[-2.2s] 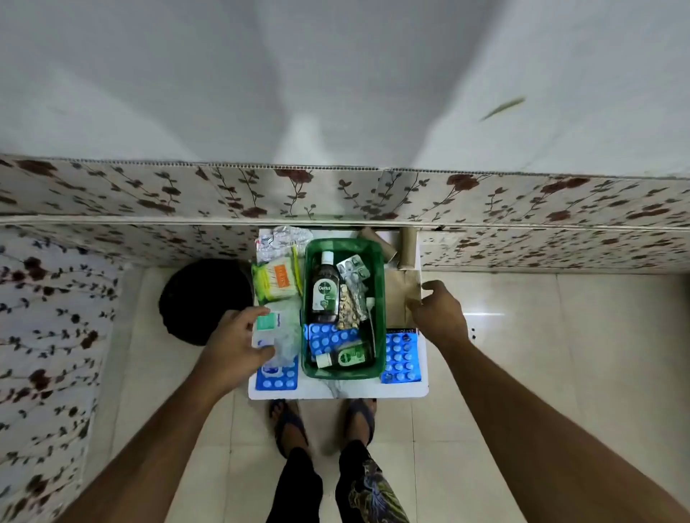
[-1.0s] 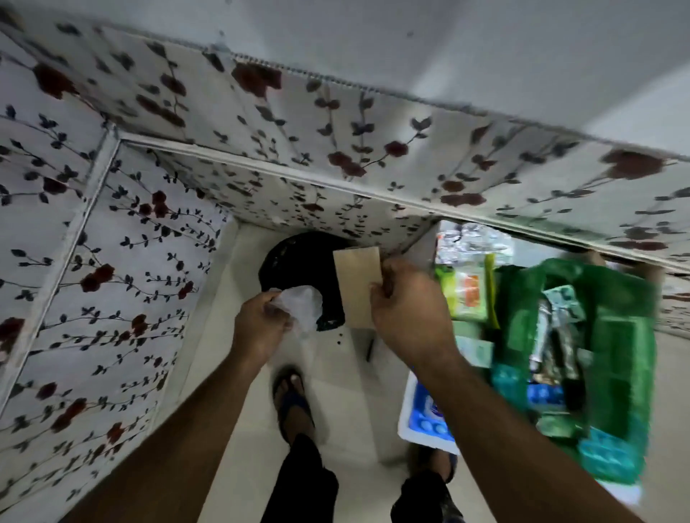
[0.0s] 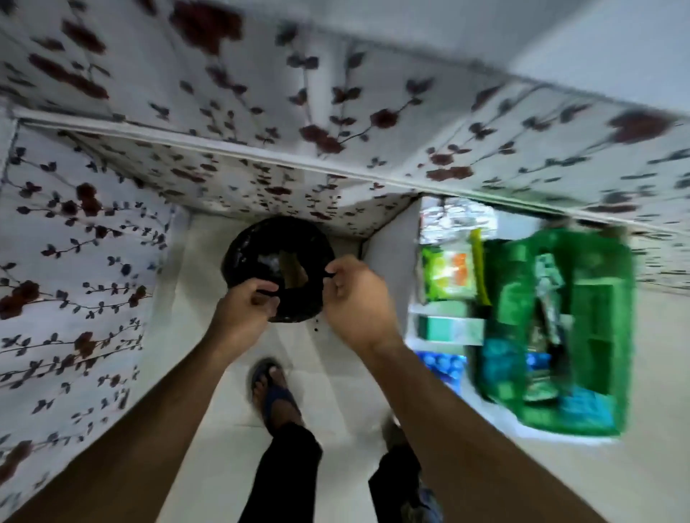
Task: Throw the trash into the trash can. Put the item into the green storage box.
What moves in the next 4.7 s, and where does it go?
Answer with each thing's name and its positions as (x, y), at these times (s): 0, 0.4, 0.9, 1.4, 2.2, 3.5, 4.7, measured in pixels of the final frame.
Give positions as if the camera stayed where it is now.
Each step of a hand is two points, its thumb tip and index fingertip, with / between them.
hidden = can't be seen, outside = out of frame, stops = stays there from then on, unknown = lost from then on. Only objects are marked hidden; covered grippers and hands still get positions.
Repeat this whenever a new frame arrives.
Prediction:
white and green medicine carton: (451, 330) (451, 330) (458, 327) (526, 330) (590, 289) stops
white ointment tube: hidden hidden (618, 311) (626, 313) (679, 298) (569, 289) (569, 289)
white gauze roll: hidden hidden (597, 322) (597, 322) hidden (639, 348) outside
left hand: (281, 302)/(282, 292) (450, 350)/(453, 311) (452, 347)/(452, 311) (545, 365)/(524, 342) (611, 277)/(623, 263) (460, 407)/(463, 372) (483, 334)/(507, 330)
right hand: (330, 281)/(328, 271) (651, 318)/(652, 305) (619, 327)/(629, 317) (636, 331)/(636, 326) outside (602, 318)/(610, 310) (589, 375)/(583, 355)

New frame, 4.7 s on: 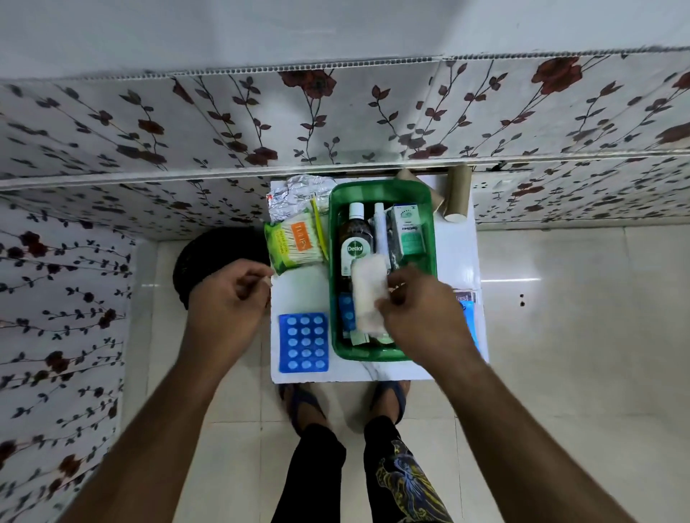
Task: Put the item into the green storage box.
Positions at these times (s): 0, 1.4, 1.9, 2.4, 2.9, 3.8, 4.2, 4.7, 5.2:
white gauze roll: (370, 291) (372, 331) (372, 331) hidden hidden hidden hidden hidden hidden
blue pill blister pack: (303, 343) (277, 327) (398, 301) (403, 316) (403, 311) (404, 304) stops
blue pill blister pack: (467, 320) (455, 331) (470, 328) (499, 292) (369, 304) stops
green and yellow cotton swab packet: (295, 240) (295, 240) (295, 240) (295, 240) (295, 240) (300, 238) (300, 250) (299, 263) (351, 217)
brown bandage roll: (457, 193) (457, 193) (457, 193) (457, 193) (457, 193) (456, 188) (461, 193) (461, 206) (472, 209)
left hand: (268, 283)/(278, 275) (262, 312)/(255, 300) (375, 283)/(389, 266) (393, 310)/(386, 280) (283, 260)/(295, 248) (312, 258)/(280, 217) (304, 270)/(276, 240) (303, 282)/(283, 248) (344, 229)/(330, 189)
right hand: (381, 304)/(382, 288) (453, 328)/(479, 312) (474, 324)/(485, 318) (520, 283)/(517, 274) (386, 290)/(384, 277) (455, 189)/(465, 195) (456, 198)/(459, 202) (463, 205)/(470, 201) (473, 211)/(481, 203)

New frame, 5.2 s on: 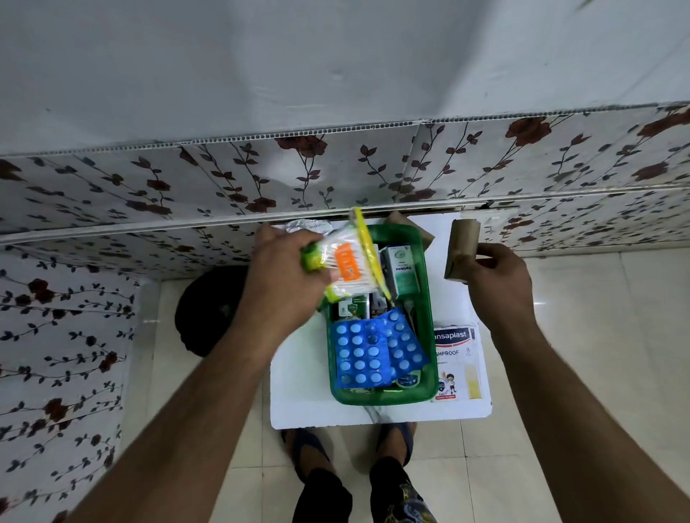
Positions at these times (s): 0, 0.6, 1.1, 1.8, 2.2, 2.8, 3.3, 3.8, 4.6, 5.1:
green and yellow cotton swab packet: (346, 262) (369, 281) (369, 277) (363, 277) stops
brown bandage roll: (463, 249) (468, 251) (433, 285) (397, 326) (408, 340) stops
brown bandage roll: (411, 229) (411, 229) (411, 229) (411, 229) (404, 222) (452, 233) (441, 272) (398, 263) (406, 263) (406, 263)
silver foil pill strip: (307, 226) (307, 226) (307, 226) (307, 226) (298, 238) (306, 283) (364, 356) (366, 342) stops
Hansaplast plaster packet: (456, 363) (456, 363) (456, 363) (456, 363) (456, 363) (456, 363) (456, 363) (456, 363) (456, 363) (477, 360)
left hand: (339, 274)/(325, 236) (337, 284)/(343, 261) (364, 278)/(352, 244) (287, 304)/(290, 285) (299, 249)/(273, 247) (282, 263)/(292, 245) (370, 341)/(360, 299) (326, 290)/(322, 267) (299, 311)/(310, 299) (351, 278)/(365, 262)
right hand: (462, 252)/(470, 243) (469, 253)/(475, 245) (431, 285)/(435, 285) (407, 304)/(414, 308) (425, 230)/(423, 225) (457, 231)/(458, 247) (447, 273)/(446, 290) (392, 270)/(409, 256) (463, 339)/(485, 327) (473, 348)/(489, 334)

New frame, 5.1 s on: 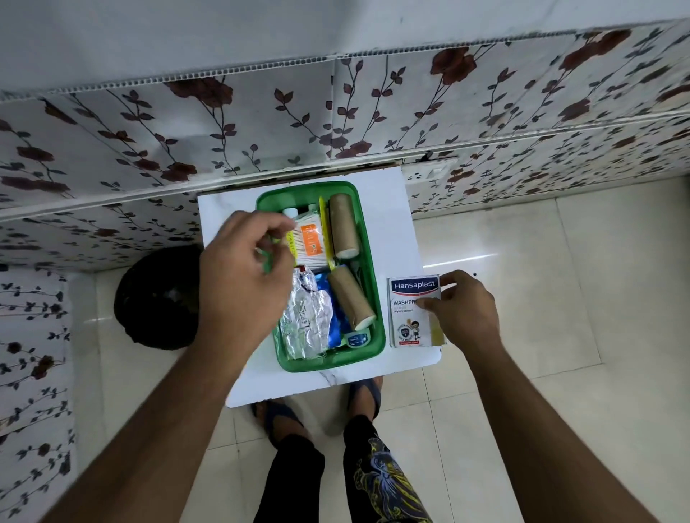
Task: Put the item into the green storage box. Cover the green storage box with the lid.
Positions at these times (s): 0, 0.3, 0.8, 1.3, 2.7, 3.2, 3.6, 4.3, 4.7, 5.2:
Hansaplast plaster packet: (416, 311) (442, 306) (316, 194) (305, 218) (296, 220) (296, 220) (296, 220) hidden hidden hidden
Hansaplast plaster packet: hidden (412, 306) (412, 306) (413, 307) (327, 310) (327, 310) (327, 310) hidden hidden hidden
green plastic storage box: (320, 276) (320, 276) (320, 276) (320, 276) (320, 276) (365, 250) (356, 271) (310, 276) stops
green lid with yellow label: hidden hidden hidden hidden hidden (302, 281) (202, 284) (291, 275) (299, 276) (314, 275)
left hand: (281, 242)/(293, 223) (399, 239)/(411, 221) (295, 216)/(277, 167) (303, 247)/(280, 210) (264, 289)/(269, 285) (295, 289)/(284, 292) (205, 270)/(188, 297) (359, 277)/(319, 239) (278, 235)/(250, 210) (265, 189)/(260, 180)
right hand: (420, 300)/(434, 286) (445, 291)/(451, 287) (432, 256)/(442, 247) (414, 298)/(427, 281) (372, 275)/(377, 276) (435, 266)/(433, 284) (414, 279)/(411, 291) (391, 263)/(372, 267) (354, 245)/(359, 230) (359, 193)/(351, 198)

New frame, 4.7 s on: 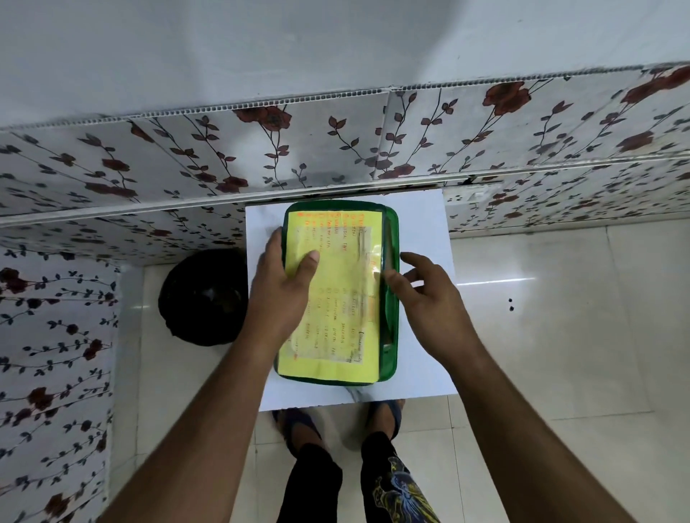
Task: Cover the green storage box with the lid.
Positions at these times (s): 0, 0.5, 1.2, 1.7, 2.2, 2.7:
green lid with yellow label: (335, 292) (349, 292) (353, 297) (352, 295) (350, 294) (347, 298)
left hand: (319, 251)/(294, 225) (311, 207)/(305, 197) (301, 202)/(315, 207) (318, 280)/(318, 267) (328, 356)/(324, 328) (325, 348)/(302, 314)
right hand: (392, 267)/(397, 252) (400, 216)/(391, 219) (401, 206)/(383, 221) (393, 286)/(381, 273) (376, 349)/(385, 310) (377, 338)/(400, 288)

